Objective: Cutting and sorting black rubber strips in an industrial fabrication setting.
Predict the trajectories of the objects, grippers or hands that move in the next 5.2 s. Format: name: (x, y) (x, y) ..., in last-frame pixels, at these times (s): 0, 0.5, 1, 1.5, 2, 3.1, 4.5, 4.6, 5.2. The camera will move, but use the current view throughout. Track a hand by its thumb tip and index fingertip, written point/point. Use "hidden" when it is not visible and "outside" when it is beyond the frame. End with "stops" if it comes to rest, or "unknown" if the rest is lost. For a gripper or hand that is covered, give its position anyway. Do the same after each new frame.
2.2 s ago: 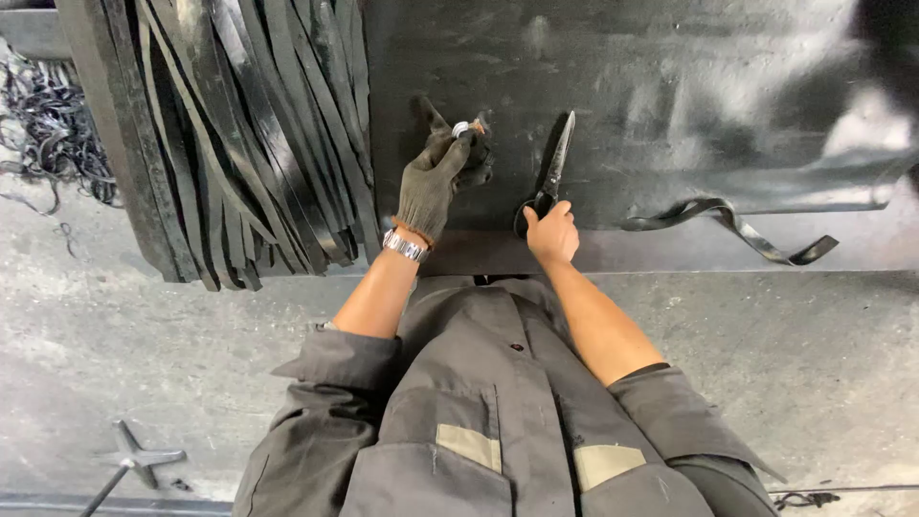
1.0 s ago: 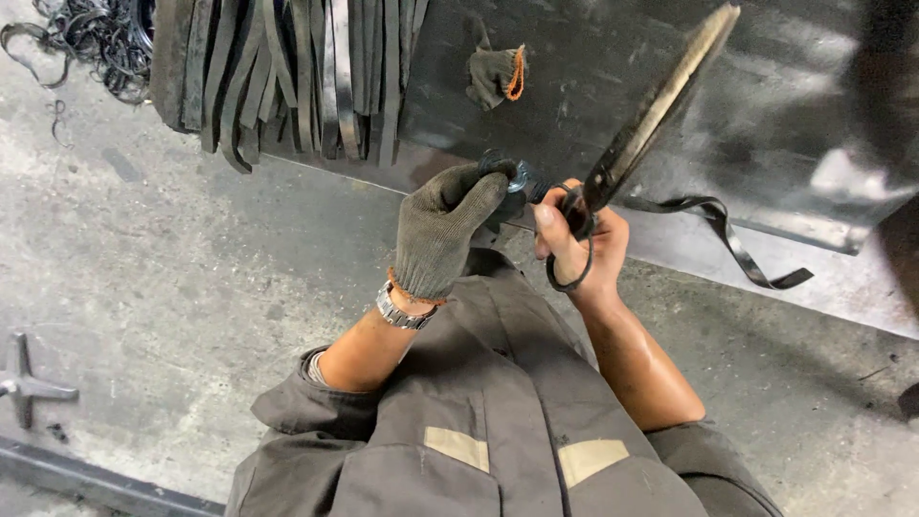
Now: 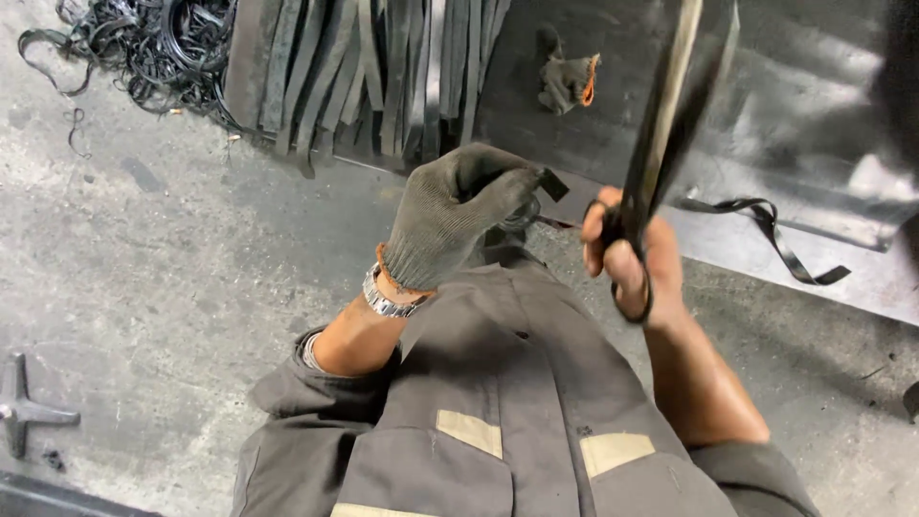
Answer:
large metal scissors with black handles: (649, 180) (545, 224) (537, 216) (539, 210) (540, 210) (612, 234) (584, 266) stops
small black molded rubber piece: (537, 195) (518, 158) (530, 152) (530, 155) (531, 155) (506, 159) (508, 161) (509, 162) (510, 154)
left hand: (522, 183)/(528, 171) (494, 152)/(502, 135) (504, 170)/(506, 146) (505, 172)/(504, 150) (506, 176)/(504, 151) (485, 147)/(489, 144) (498, 143)/(486, 147) (499, 145)/(485, 147) (497, 133)/(489, 141)
right hand: (612, 254)/(590, 228) (514, 269)/(507, 243) (505, 260)/(500, 251) (504, 252)/(500, 250) (505, 252)/(497, 249) (610, 291)/(599, 290) (572, 317)/(610, 311) (571, 315)/(610, 312) (580, 313)/(617, 307)

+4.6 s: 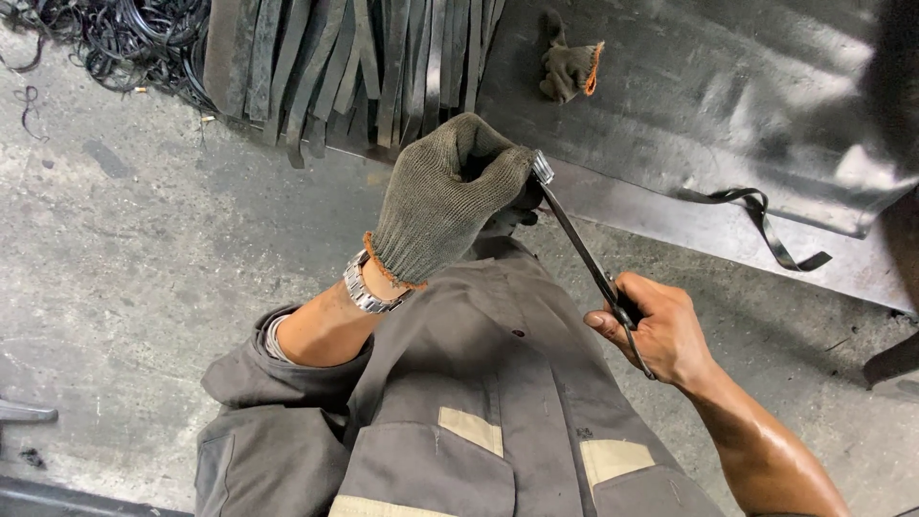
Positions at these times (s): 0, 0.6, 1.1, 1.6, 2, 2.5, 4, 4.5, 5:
large metal scissors with black handles: (597, 273) (602, 267) (599, 265) (599, 264) (600, 264) (598, 260) (602, 258) stops
small black molded rubber piece: (536, 178) (536, 170) (541, 171) (542, 167) (543, 165) (545, 166) (544, 163) (547, 164) (557, 168)
left hand: (527, 162)/(509, 161) (525, 149)/(513, 154) (533, 152)/(520, 154) (534, 152)/(518, 156) (532, 147)/(521, 150) (537, 146)/(522, 152) (537, 144)/(519, 148) (536, 145)/(529, 149) (545, 153)/(535, 156)
right hand: (586, 324)/(621, 318) (596, 322)/(628, 312) (593, 321)/(618, 308) (594, 316)/(613, 311) (595, 318)/(624, 302) (593, 320)/(626, 306) (587, 313)/(634, 293) (590, 305)/(642, 296) (594, 314)/(644, 296)

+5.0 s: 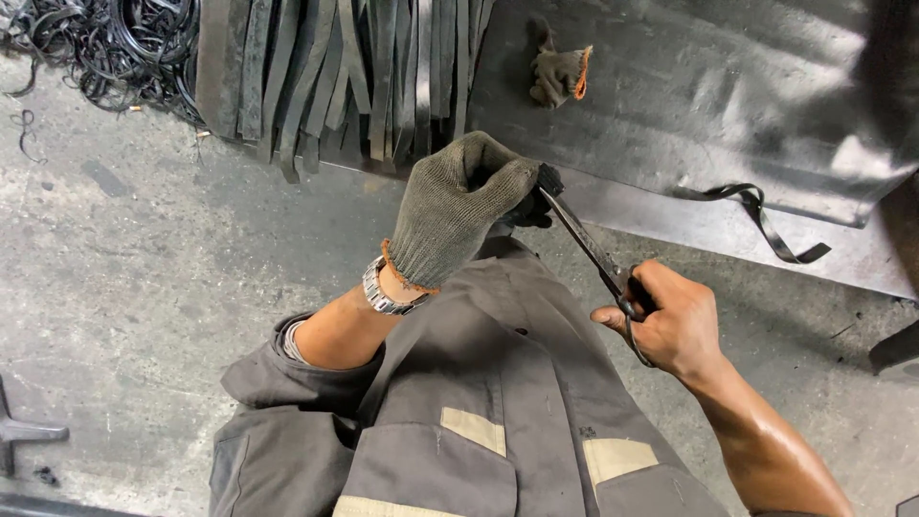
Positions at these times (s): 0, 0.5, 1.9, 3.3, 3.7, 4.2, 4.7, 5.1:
large metal scissors with black handles: (597, 261) (598, 264) (595, 258) (613, 192) (627, 145) (693, 148) (630, 193) (674, 171)
small black molded rubber piece: (544, 185) (548, 185) (537, 179) (536, 159) (560, 183) (573, 170) (560, 160) (570, 152)
left hand: (531, 171)/(522, 173) (536, 171)/(526, 172) (522, 161)/(515, 166) (519, 142)/(522, 128) (542, 177)/(550, 156) (547, 203)/(548, 181) (531, 189)/(536, 167) (538, 184)/(543, 163)
right hand: (590, 323)/(639, 303) (586, 323)/(635, 308) (583, 313)/(635, 296) (566, 246)/(564, 250) (567, 202)/(572, 206) (616, 188)/(598, 193) (594, 242)/(606, 237) (595, 223)/(593, 222)

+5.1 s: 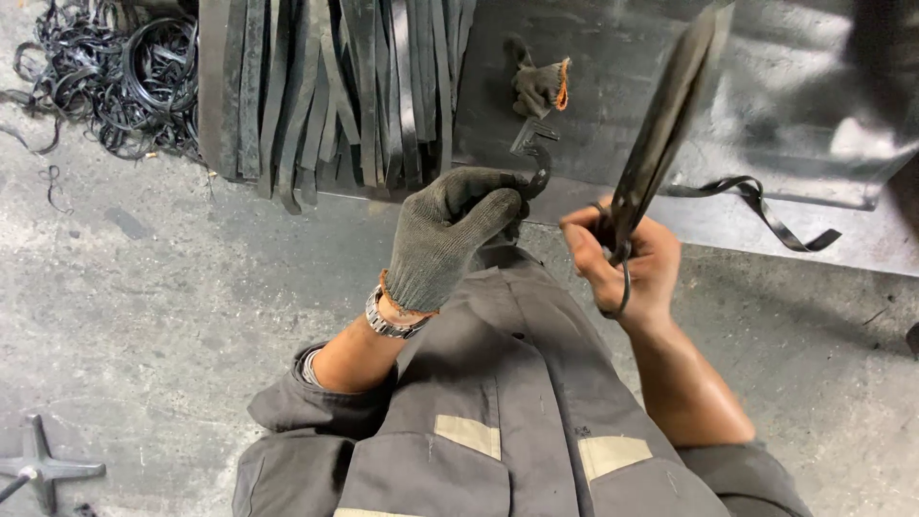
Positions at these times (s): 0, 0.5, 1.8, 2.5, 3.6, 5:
large metal scissors with black handles: (642, 175) (679, 155) (713, 144) (726, 164) (629, 247) (634, 247)
small black molded rubber piece: (536, 167) (564, 177) (605, 181) (598, 198) (565, 169) (548, 166)
left hand: (508, 200)/(512, 178) (531, 212)/(539, 199) (573, 217)/(573, 189) (569, 211)/(568, 188) (547, 193)/(534, 139) (543, 188)/(528, 148)
right hand: (571, 231)/(570, 230) (582, 205)/(580, 205) (619, 198)/(615, 202) (616, 215)/(625, 204) (629, 292)/(685, 270) (618, 296)/(667, 275)

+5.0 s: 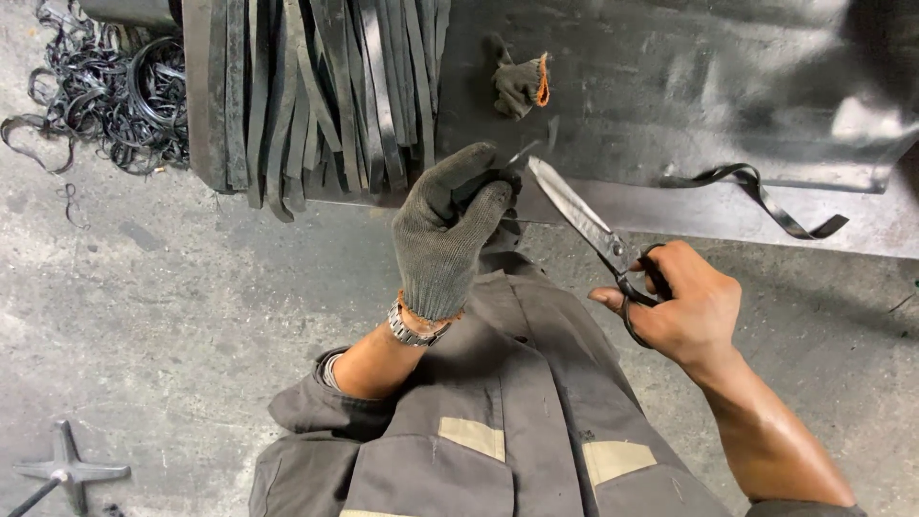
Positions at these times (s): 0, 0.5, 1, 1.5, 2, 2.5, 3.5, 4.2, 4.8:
large metal scissors with black handles: (606, 244) (596, 247) (562, 244) (560, 241) (609, 233) (609, 171) (627, 234) (616, 267) (613, 264)
small black molded rubber piece: (505, 168) (506, 168) (496, 160) (498, 157) (498, 160) (544, 209) (534, 187) (512, 235) (519, 236)
left hand: (501, 190)/(485, 151) (496, 192)/(481, 154) (479, 184)/(462, 148) (469, 176)/(459, 147) (468, 180)/(459, 146) (508, 212)/(516, 177) (500, 197)/(501, 173) (497, 215)/(502, 193) (497, 209)/(507, 192)
right hand: (591, 295)/(640, 272) (585, 289)/(644, 275) (551, 298)/(597, 276) (548, 293)/(599, 274) (573, 284)/(587, 283) (567, 208)/(587, 185) (614, 273)/(624, 252) (619, 308)/(672, 267) (607, 292)/(672, 272)

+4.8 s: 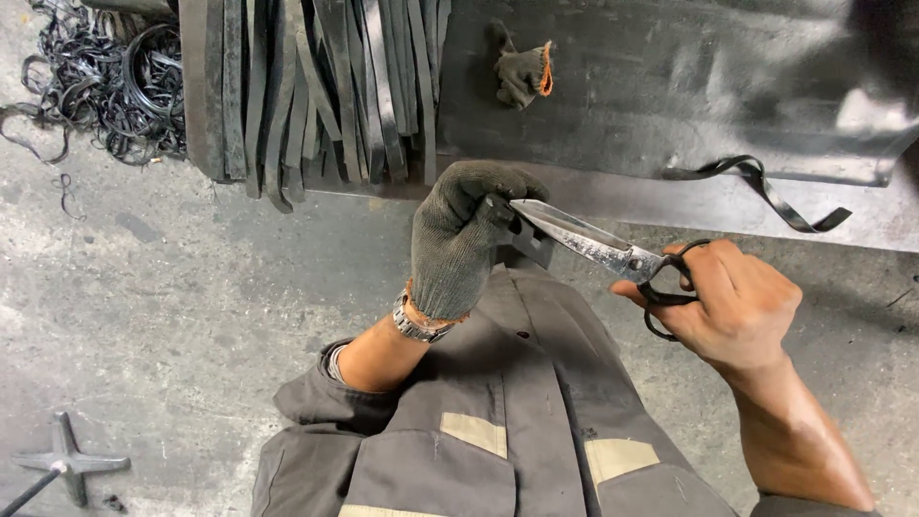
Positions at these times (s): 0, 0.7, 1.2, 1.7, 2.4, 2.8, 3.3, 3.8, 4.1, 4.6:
large metal scissors with black handles: (617, 256) (614, 253) (610, 255) (606, 248) (612, 248) (631, 235) (665, 194) (588, 175) (630, 152) (590, 264)
small black molded rubber piece: (523, 227) (519, 224) (514, 219) (517, 215) (519, 212) (530, 197) (536, 203) (545, 231) (544, 213) (508, 185)
left hand: (501, 200)/(511, 182) (493, 196)/(499, 180) (493, 192)/(502, 177) (498, 194)/(503, 175) (498, 189)/(507, 173) (495, 183)/(504, 162) (526, 210)/(517, 190) (533, 233)/(526, 211) (543, 228)/(542, 204) (496, 193)/(504, 176)
right hand: (611, 284)/(677, 264) (608, 287)/(683, 264) (597, 303)/(665, 263) (595, 292)/(664, 268) (609, 306)/(669, 266) (612, 308)/(637, 268) (619, 236)/(630, 211) (565, 237)/(571, 228) (566, 227)/(572, 221) (587, 325)/(592, 286)

